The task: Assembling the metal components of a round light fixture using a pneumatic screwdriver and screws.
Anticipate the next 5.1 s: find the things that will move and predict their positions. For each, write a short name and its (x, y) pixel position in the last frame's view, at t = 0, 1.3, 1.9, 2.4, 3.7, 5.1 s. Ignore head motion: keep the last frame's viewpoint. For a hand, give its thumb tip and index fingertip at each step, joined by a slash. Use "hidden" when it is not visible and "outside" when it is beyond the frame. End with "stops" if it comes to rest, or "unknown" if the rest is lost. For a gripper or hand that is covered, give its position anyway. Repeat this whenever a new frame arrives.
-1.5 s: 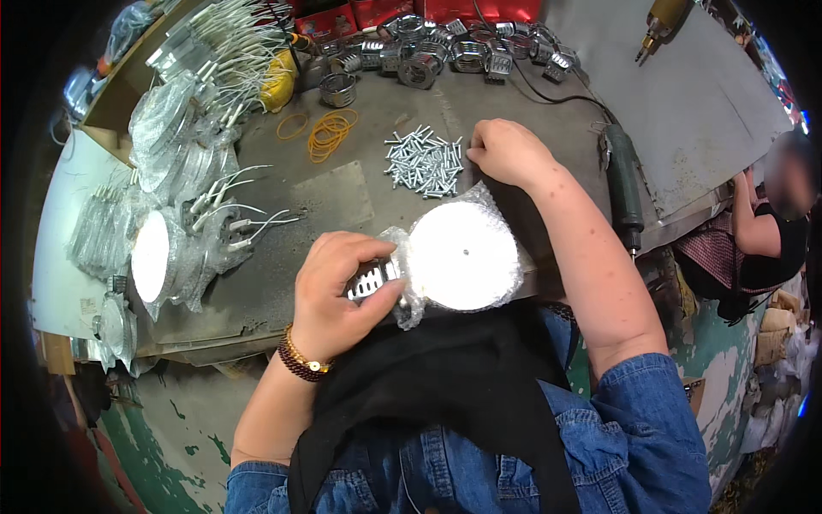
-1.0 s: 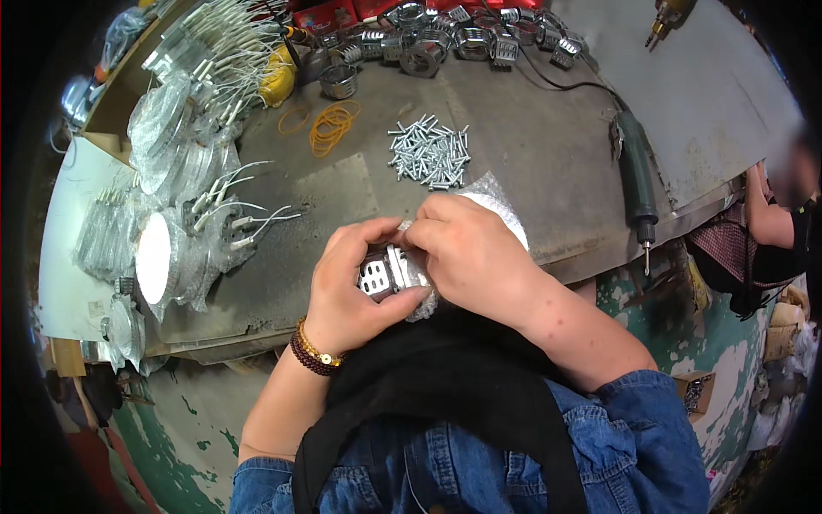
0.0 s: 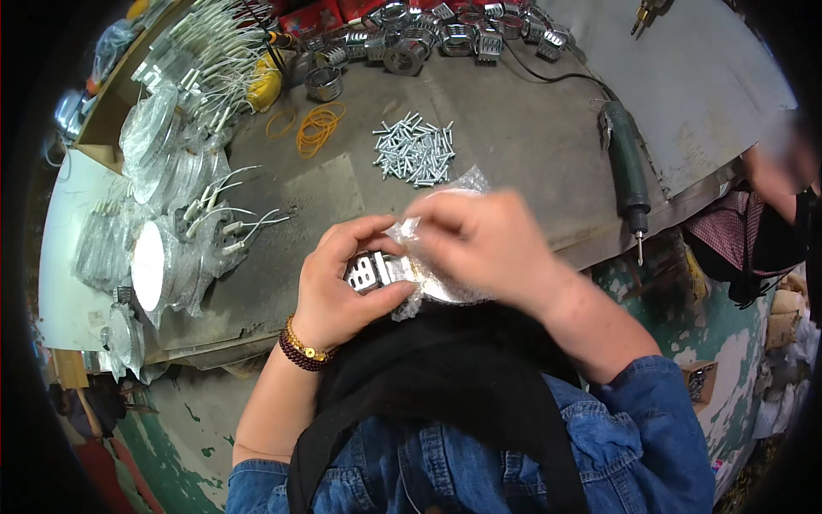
bubble-wrapped round light fixture with chrome base: (424, 261) (440, 235) (444, 259) (439, 253) (437, 255) (436, 259)
dark green power screwdriver: (627, 170) (627, 170) (632, 161) (553, 230) (532, 236) (532, 216)
left hand: (405, 285)/(382, 222) (403, 291)/(399, 236) (402, 296)/(393, 279) (413, 296)/(404, 273) (410, 297)/(397, 265) (411, 296)/(393, 242)
right hand: (423, 233)/(412, 215) (412, 279)/(399, 269) (622, 162)/(643, 138) (607, 207)/(582, 168) (573, 217)/(562, 185) (574, 197)/(566, 172)

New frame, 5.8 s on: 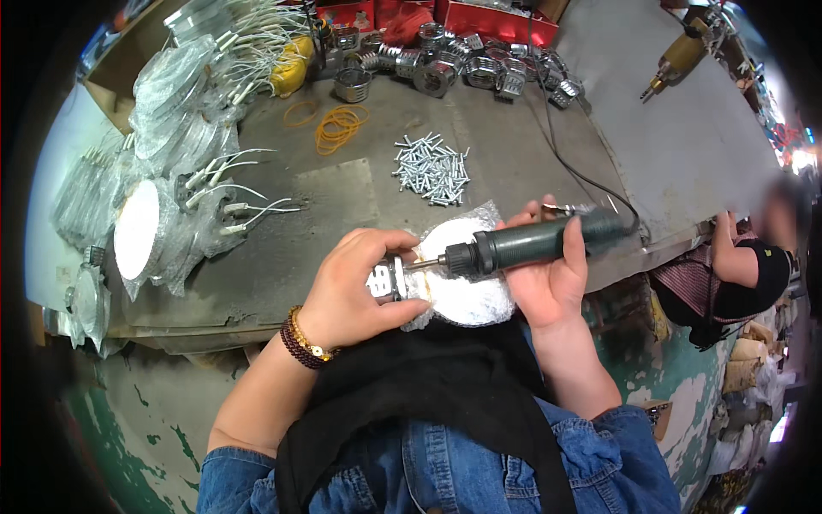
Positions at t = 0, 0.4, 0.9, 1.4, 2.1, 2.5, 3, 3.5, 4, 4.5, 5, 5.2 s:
dark green power screwdriver: (533, 243) (604, 170) hidden hidden (592, 189) stops
red plastic bottle: (406, 26) (406, 26) (406, 26) (394, 28) (535, 15) stops
left hand: (415, 304)/(410, 245) (414, 295)/(408, 252) (416, 298)/(407, 258) (420, 318)/(415, 271) (409, 319)/(405, 271) (386, 308)/(384, 257) (382, 298)/(379, 249) (387, 298)/(382, 248) (389, 296)/(385, 248) unknown
right hand: (586, 226)/(563, 204) (584, 176)/(613, 149) (495, 101)/(496, 78) (405, 31)/(411, 29) (553, 46)/(550, 38) (476, 165)/(463, 151) (472, 132)/(469, 119) (481, 132)/(475, 124) (479, 134)/(474, 124) (480, 130)/(477, 122) (483, 129)/(477, 120) (500, 129)/(495, 118)

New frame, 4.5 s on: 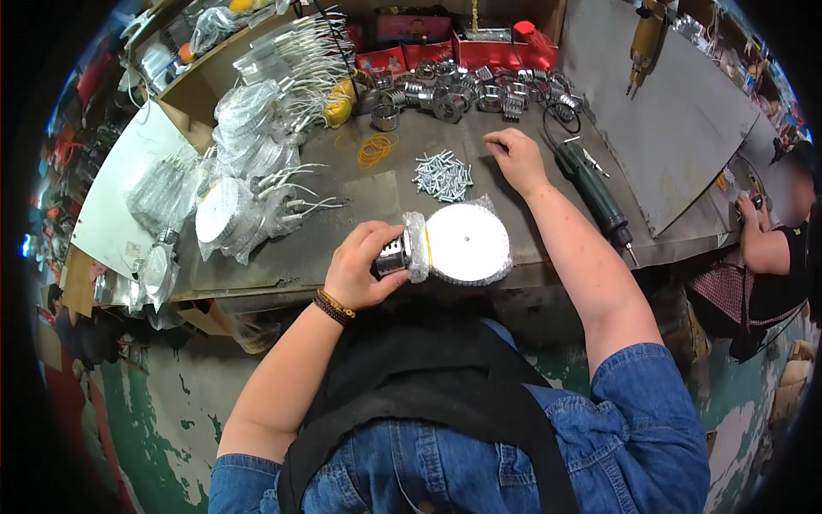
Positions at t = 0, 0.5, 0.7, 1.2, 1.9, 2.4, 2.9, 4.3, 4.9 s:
right hand: (490, 145)/(487, 139) (491, 144)/(486, 137) (502, 142)/(498, 133) (522, 210)/(520, 203) stops

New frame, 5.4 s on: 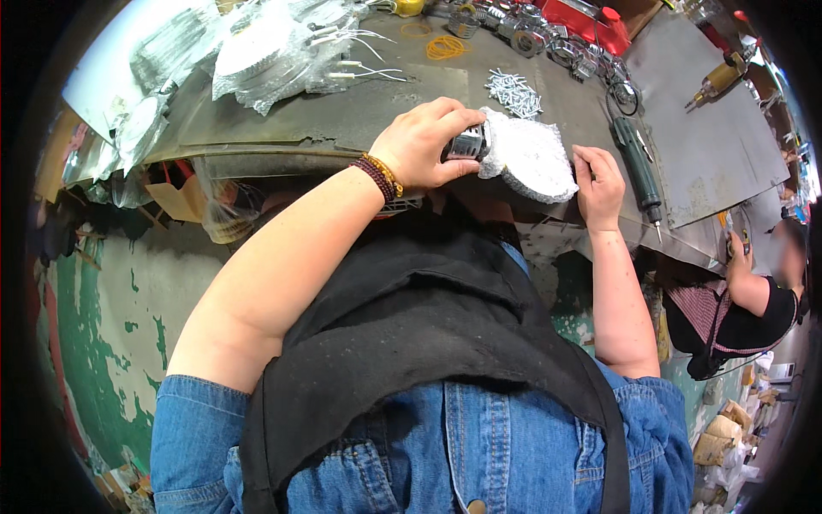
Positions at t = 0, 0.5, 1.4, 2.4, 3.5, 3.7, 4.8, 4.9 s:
bubble-wrapped round light fixture with chrome base: (520, 154) (523, 155) hidden (521, 156) (513, 146) (527, 138) (505, 122) (504, 122)
small silver screw: hidden hidden hidden hidden hidden (590, 191) (483, 140) (480, 136)
right hand: (578, 156)/(577, 148) (578, 157)/(577, 148) (578, 157)/(576, 148) (576, 159)/(576, 150) (516, 161)/(514, 149) (564, 184)/(578, 158) (494, 149)/(492, 135) (498, 147)/(494, 132)

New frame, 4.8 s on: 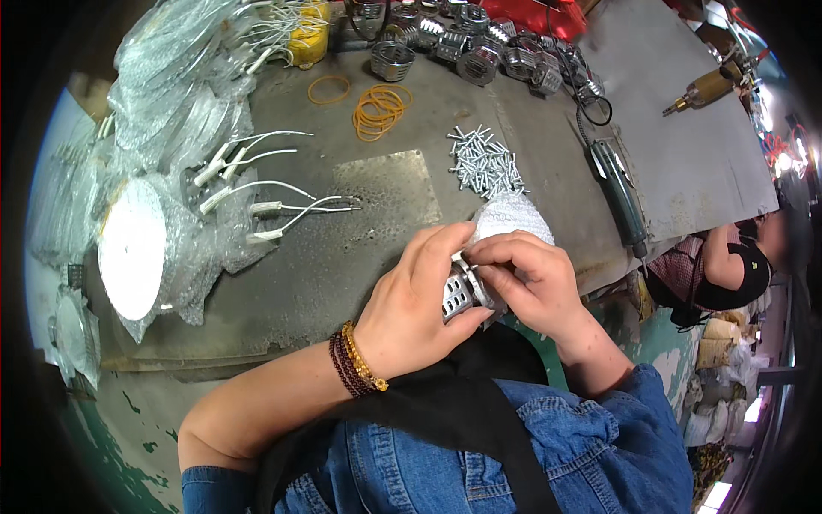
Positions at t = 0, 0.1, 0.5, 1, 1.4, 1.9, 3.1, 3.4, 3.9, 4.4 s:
bubble-wrapped round light fixture with chrome base: (495, 244) (493, 243) (478, 256) (494, 245) (491, 263) (487, 265) (492, 272) stops
dark green power screwdriver: (618, 197) (618, 197) (618, 197) (618, 197) (618, 197) (618, 197) (623, 181) (613, 241) (573, 252) (570, 258)
small silver screw: (470, 267) (465, 262) (450, 270) hidden hidden hidden hidden hidden hidden hidden
left hand: (472, 310)/(464, 227) (471, 313)/(463, 226) (452, 318)/(438, 215) (461, 310)/(466, 234) (459, 313)/(456, 241) (449, 305)/(469, 243) (452, 310)/(457, 296) (458, 311)/(463, 293) (455, 314)/(460, 294) (458, 308)/(464, 287)
right hand: (484, 275)/(480, 261) (487, 269)/(481, 256) (469, 278)/(465, 268) (473, 286)/(468, 275) (517, 193)/(518, 188) (510, 270)/(507, 251) (622, 196)/(632, 171) (676, 220)/(630, 184) (616, 229)/(592, 203) (615, 240)/(597, 218)

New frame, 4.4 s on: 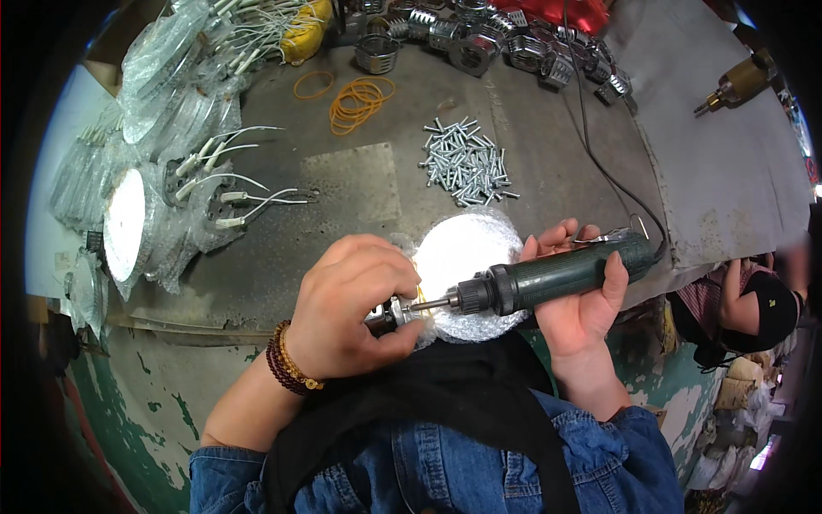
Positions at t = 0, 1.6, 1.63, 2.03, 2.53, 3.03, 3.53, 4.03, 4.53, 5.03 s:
bubble-wrapped round light fixture with chrome base: (452, 280) (453, 283) (454, 283) (454, 285) (454, 285) (454, 284) (454, 289) (437, 311) stops
dark green power screwdriver: (555, 276) (557, 265) (556, 265) (554, 264) (551, 262) (551, 263) (625, 280) (566, 285) (543, 284) (541, 283)
left hand: (410, 317)/(408, 294) (409, 311)/(405, 272) (409, 312)/(404, 273) (407, 311)/(409, 265) (409, 310)/(418, 253) (409, 310)/(418, 250) (375, 332)/(379, 272) (348, 293)/(338, 291) (394, 345)/(397, 285) (396, 344)/(399, 282)
right hand: (618, 261)/(600, 231) (612, 267)/(604, 215) (610, 267)/(602, 216) (604, 265)/(599, 225) (597, 263)/(596, 224) (597, 263)/(590, 220) (694, 308)/(688, 236) (632, 287)/(612, 229) (605, 281)/(588, 229) (602, 279)/(585, 230)

